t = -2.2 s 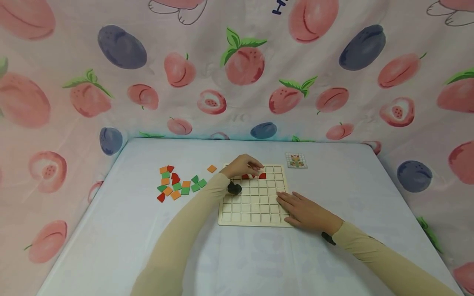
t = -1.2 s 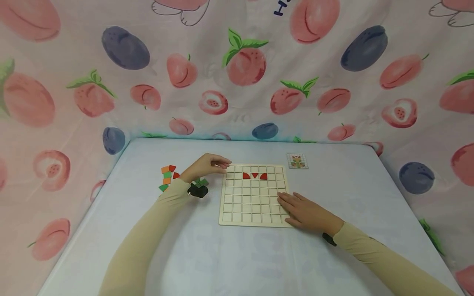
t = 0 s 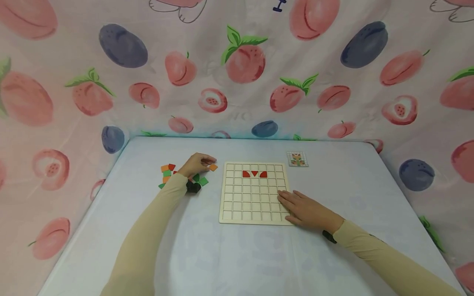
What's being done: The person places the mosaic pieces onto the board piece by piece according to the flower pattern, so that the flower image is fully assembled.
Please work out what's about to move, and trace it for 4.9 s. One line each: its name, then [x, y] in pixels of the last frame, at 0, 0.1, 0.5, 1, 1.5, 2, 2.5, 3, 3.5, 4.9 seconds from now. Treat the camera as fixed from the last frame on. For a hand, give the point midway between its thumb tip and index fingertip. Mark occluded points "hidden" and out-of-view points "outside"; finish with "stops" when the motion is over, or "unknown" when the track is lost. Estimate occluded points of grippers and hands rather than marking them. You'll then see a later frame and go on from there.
orange square mosaic tile: [213, 167] [213, 167] [213, 167] [213, 167] [214, 167] [220, 166] [238, 173] [245, 179] stops
left hand: [215, 165] [214, 165] [216, 166] [215, 167] [215, 167] [221, 167] [239, 174] [247, 180] [248, 181] [241, 180]

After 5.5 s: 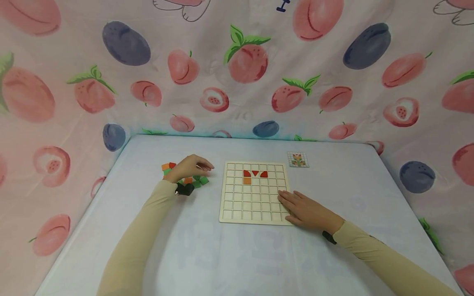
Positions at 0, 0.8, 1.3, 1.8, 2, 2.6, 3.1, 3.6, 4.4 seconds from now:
orange square mosaic tile: [188, 180] [188, 180] [188, 178] [188, 177] [188, 177] [189, 175] [189, 175] [190, 174] [207, 168]
left hand: [212, 172] [192, 180] [190, 178] [190, 177] [190, 178] [190, 176] [190, 176] [191, 175] [208, 169]

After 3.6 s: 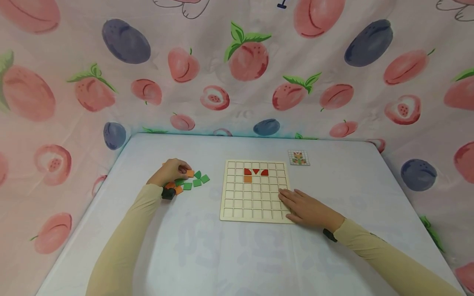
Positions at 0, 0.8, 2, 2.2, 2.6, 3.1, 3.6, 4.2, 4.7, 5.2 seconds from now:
orange square mosaic tile: [190, 173] [207, 166] [249, 173] [252, 176] [254, 177] stops
left hand: [192, 174] [208, 167] [250, 174] [254, 177] [257, 178] [258, 178] [258, 179] [255, 177] [243, 169] [217, 161]

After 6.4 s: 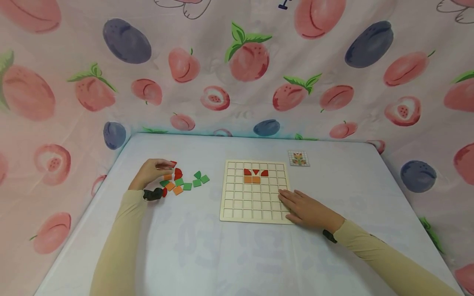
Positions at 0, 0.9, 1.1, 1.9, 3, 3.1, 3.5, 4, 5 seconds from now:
orange square mosaic tile: [167, 177] [168, 176] [168, 176] [166, 174] [160, 176] [160, 176] [159, 176] [159, 175] [167, 164]
left hand: [175, 169] [171, 176] [171, 177] [168, 175] [161, 178] [161, 178] [160, 178] [160, 177] [169, 165]

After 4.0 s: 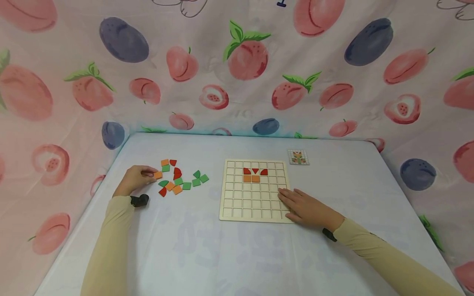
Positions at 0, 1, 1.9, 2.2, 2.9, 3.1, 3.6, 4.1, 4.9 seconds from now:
orange square mosaic tile: [158, 174] [166, 164] [208, 162] [220, 164] [243, 167] [249, 171] [260, 175] [263, 177] [265, 178]
left hand: [159, 177] [168, 165] [208, 164] [220, 165] [244, 169] [250, 171] [260, 175] [264, 177] [267, 179]

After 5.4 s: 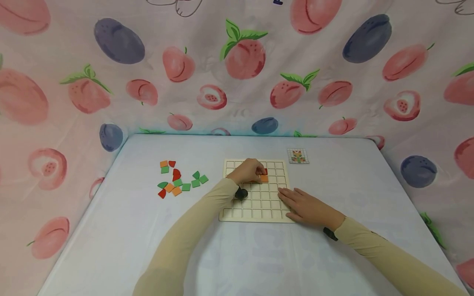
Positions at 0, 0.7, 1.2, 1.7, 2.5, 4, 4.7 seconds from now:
orange square mosaic tile: [176, 191] [176, 191] [176, 191] [176, 191] [176, 191] [183, 191] [186, 189]
left hand: [265, 178] [256, 174] [234, 169] [205, 165] [182, 185] [184, 192] [188, 190]

